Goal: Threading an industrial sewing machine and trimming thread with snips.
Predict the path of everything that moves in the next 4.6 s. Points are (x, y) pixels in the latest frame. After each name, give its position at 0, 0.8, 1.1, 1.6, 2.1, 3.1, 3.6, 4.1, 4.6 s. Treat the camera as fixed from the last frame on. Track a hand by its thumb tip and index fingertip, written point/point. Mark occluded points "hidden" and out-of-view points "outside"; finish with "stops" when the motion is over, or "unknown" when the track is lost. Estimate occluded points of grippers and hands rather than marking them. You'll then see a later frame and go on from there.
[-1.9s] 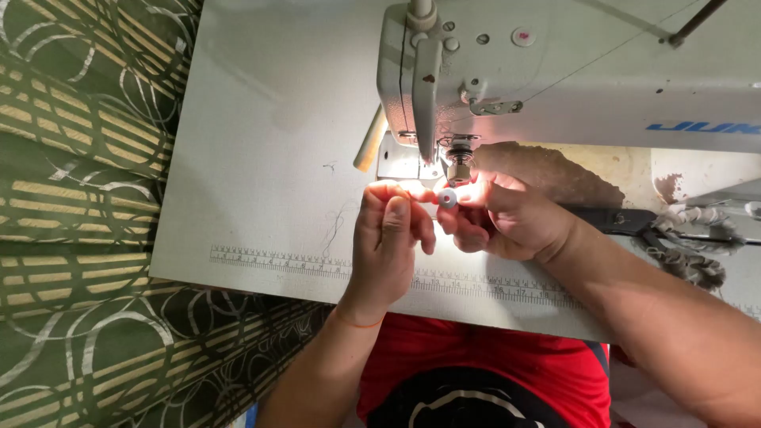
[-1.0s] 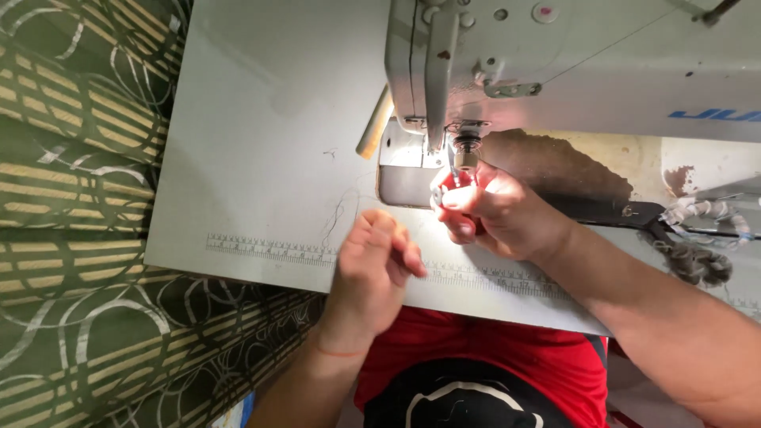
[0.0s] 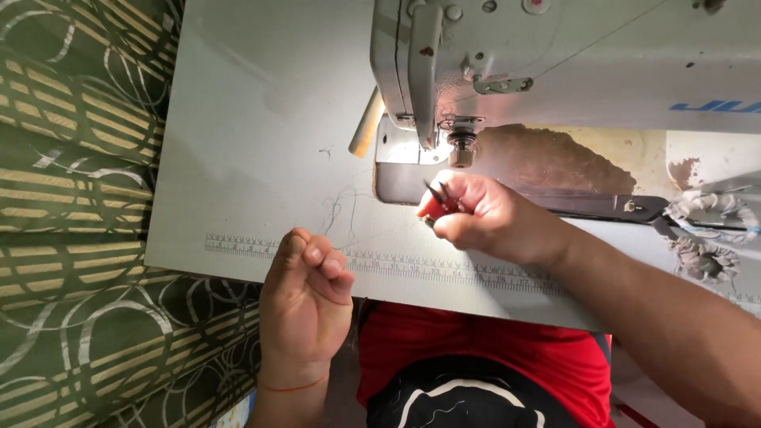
small metal bobbin: (429, 221) (432, 195) (426, 198) (410, 187) (414, 191) (411, 207) (402, 203) (403, 206) (415, 215)
small black thread snips: (444, 199) (447, 174) (449, 180) (444, 191) (442, 193) (444, 211) (436, 205) (438, 209) (445, 215)
left hand: (298, 242)/(306, 250) (411, 239)/(408, 198) (430, 214)/(422, 184) (413, 200)/(412, 177) (413, 199)/(417, 181) (412, 213)/(422, 202) (403, 208)/(412, 196) (409, 214)/(409, 199) (420, 217)/(424, 205)
right hand: (437, 228)/(427, 225) (428, 194)/(435, 199) (424, 183)/(440, 208) (433, 196)/(440, 190) (435, 196)/(445, 205) (424, 209)/(433, 210) (424, 205)/(426, 207) (427, 209)/(428, 213) (430, 217)/(439, 225)

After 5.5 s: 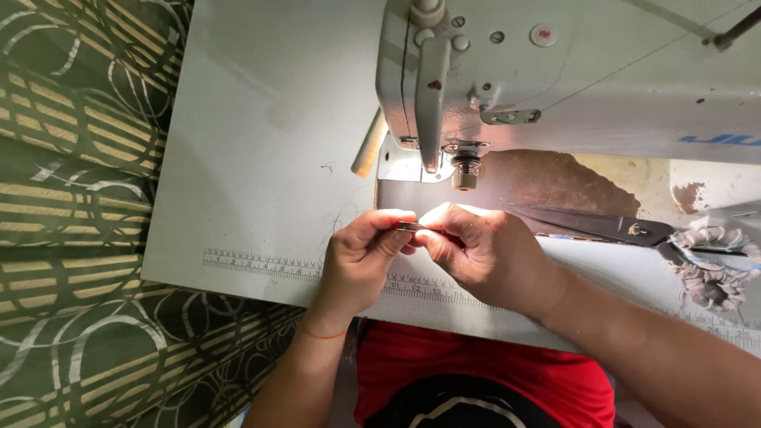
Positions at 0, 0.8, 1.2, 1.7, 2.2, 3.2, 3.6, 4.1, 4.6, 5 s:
small metal bobbin: (407, 226) (406, 227) (415, 236) (418, 234) (410, 229) (421, 230) (400, 217) (413, 251) (372, 216) (395, 261)
small black thread snips: (442, 234) (448, 237) (444, 258) (453, 238) (472, 225) (464, 228) (460, 231) (466, 208) (465, 224) (468, 207)
left hand: (407, 231)/(413, 222) (405, 232)/(416, 220) (414, 238)/(423, 224) (427, 246)/(425, 220) (421, 240)/(419, 205) (427, 243)/(418, 220) (406, 233)/(405, 215) (412, 263)/(412, 255) (369, 228)/(376, 217) (392, 272)/(395, 260)
right hand: (422, 233)/(423, 236) (433, 244)/(433, 220) (427, 243)/(424, 234) (424, 244)/(443, 241) (444, 223)/(460, 227) (433, 233)/(454, 244) (435, 238)/(449, 249) (447, 227)/(448, 240) (448, 236)/(450, 246) (441, 232)/(440, 248)

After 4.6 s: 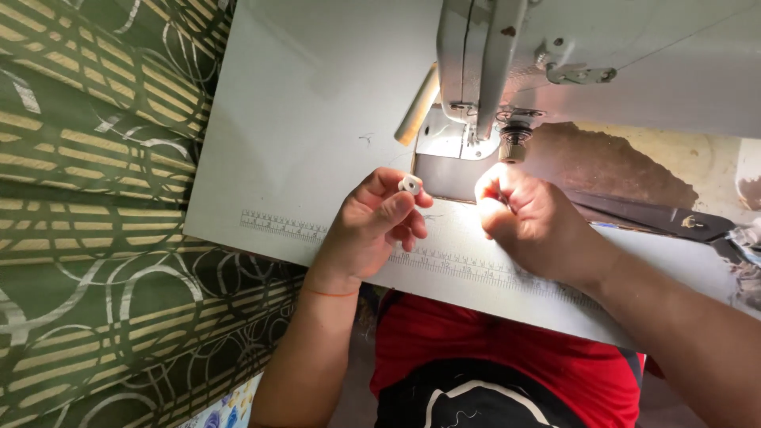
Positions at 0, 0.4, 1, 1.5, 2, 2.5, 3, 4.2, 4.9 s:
small metal bobbin: (410, 185) (429, 233) (440, 264) (443, 214) (451, 233) (435, 201) (417, 191) (439, 224) (364, 173)
small black thread snips: (504, 201) (512, 180) (510, 192) (495, 206) (480, 228) (490, 210) (496, 225) (499, 219) (497, 209)
left hand: (407, 197)/(414, 188) (426, 244)/(429, 233) (440, 275)/(446, 272) (447, 226)/(450, 216) (445, 244)/(450, 246) (433, 205)/(443, 208) (420, 194)/(424, 200) (445, 234)/(425, 235) (354, 168)/(373, 183)
right hand: (485, 212)/(487, 223) (482, 205)/(479, 221) (481, 214)/(477, 220) (466, 226)/(477, 236) (470, 238)/(479, 227) (473, 217)/(487, 217) (474, 238)/(479, 243) (487, 218)/(496, 219) (513, 217)/(518, 223)

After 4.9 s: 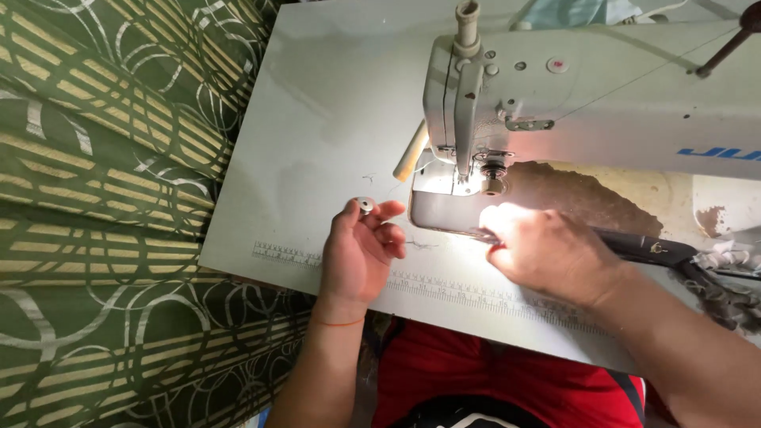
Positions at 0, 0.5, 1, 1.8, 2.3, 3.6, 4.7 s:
small metal bobbin: (365, 206) (437, 219) (438, 216) (443, 215) (432, 215) (431, 229) (432, 230)
small black thread snips: (483, 237) (482, 213) (467, 222) (470, 222) (459, 226) (461, 237) (464, 239)
left hand: (356, 201)/(373, 214) (440, 232)/(438, 213) (432, 224)/(440, 208) (435, 221)/(451, 213) (426, 216)/(443, 219) (424, 229)/(439, 222) (426, 233)/(441, 222)
right hand: (497, 243)/(502, 249) (471, 225)/(485, 215) (468, 227)/(470, 228) (462, 222)/(463, 228) (458, 228)/(466, 237) (445, 240)/(452, 243) (442, 240)/(448, 244)

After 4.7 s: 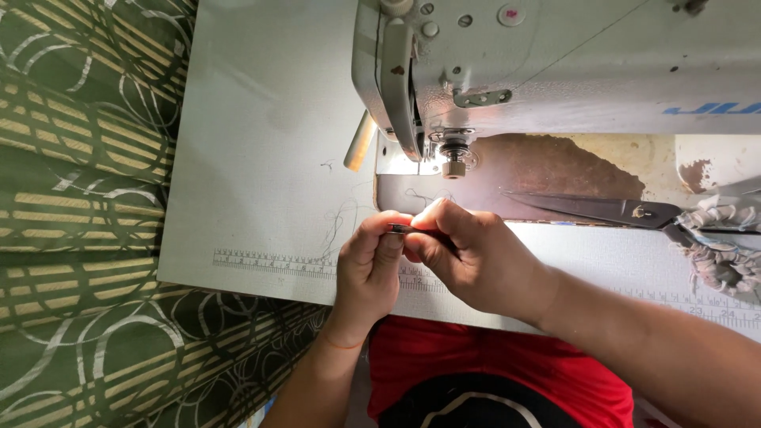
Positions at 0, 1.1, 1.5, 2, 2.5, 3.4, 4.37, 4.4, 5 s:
small metal bobbin: (398, 228) (393, 235) (397, 246) (399, 241) (408, 242) (405, 235) (411, 246) (411, 246) (406, 242)
left hand: (392, 233)/(408, 217) (386, 238)/(401, 223) (390, 248)/(405, 231) (395, 251)/(397, 217) (405, 250)/(403, 229) (404, 239)/(395, 221) (411, 251)/(408, 234) (411, 249)/(407, 233) (407, 243)/(402, 228)
right hand: (410, 239)/(418, 243) (406, 240)/(408, 249) (414, 247)/(415, 259) (416, 248)/(421, 252) (419, 248)/(433, 250) (424, 239)/(435, 246) (426, 251)/(429, 254) (424, 251)/(427, 254) (422, 245)/(430, 252)

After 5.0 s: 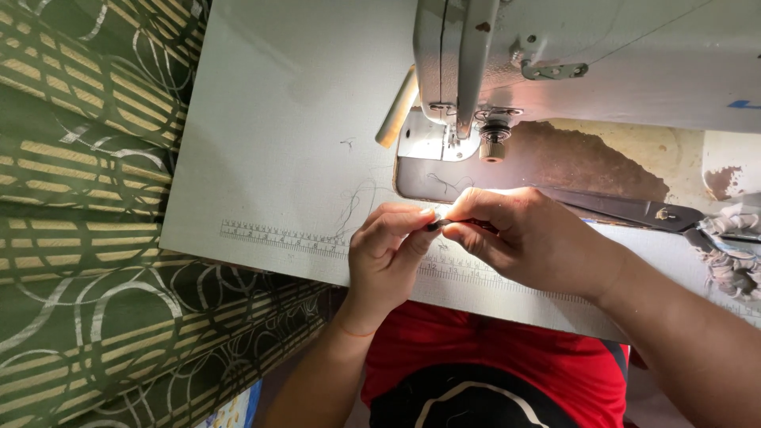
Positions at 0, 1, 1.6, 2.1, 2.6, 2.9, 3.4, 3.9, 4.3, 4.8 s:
small metal bobbin: (434, 225) (425, 224) (430, 226) (432, 237) (423, 229) (426, 232) (423, 223) (424, 216) (431, 212) (421, 211)
small black thread snips: (470, 224) (464, 228) (469, 223) (470, 232) (462, 228) (466, 233) (456, 224) (486, 215) (474, 214) (494, 249)
left hand: (434, 226)/(432, 210) (430, 229)/(427, 211) (434, 226)/(432, 210) (438, 236)/(436, 231) (426, 233)/(436, 221) (426, 235)/(439, 227) (424, 231)/(433, 213) (427, 228)/(429, 209) (434, 227)/(428, 205) (426, 219)/(417, 206)
right hand: (450, 229)/(458, 237) (448, 233)/(449, 242) (446, 230)/(455, 242) (442, 235)/(456, 249) (448, 231)/(454, 249) (444, 235)/(452, 253) (447, 231)/(451, 242) (460, 245)/(462, 219) (451, 218)/(451, 217) (457, 268)/(464, 275)

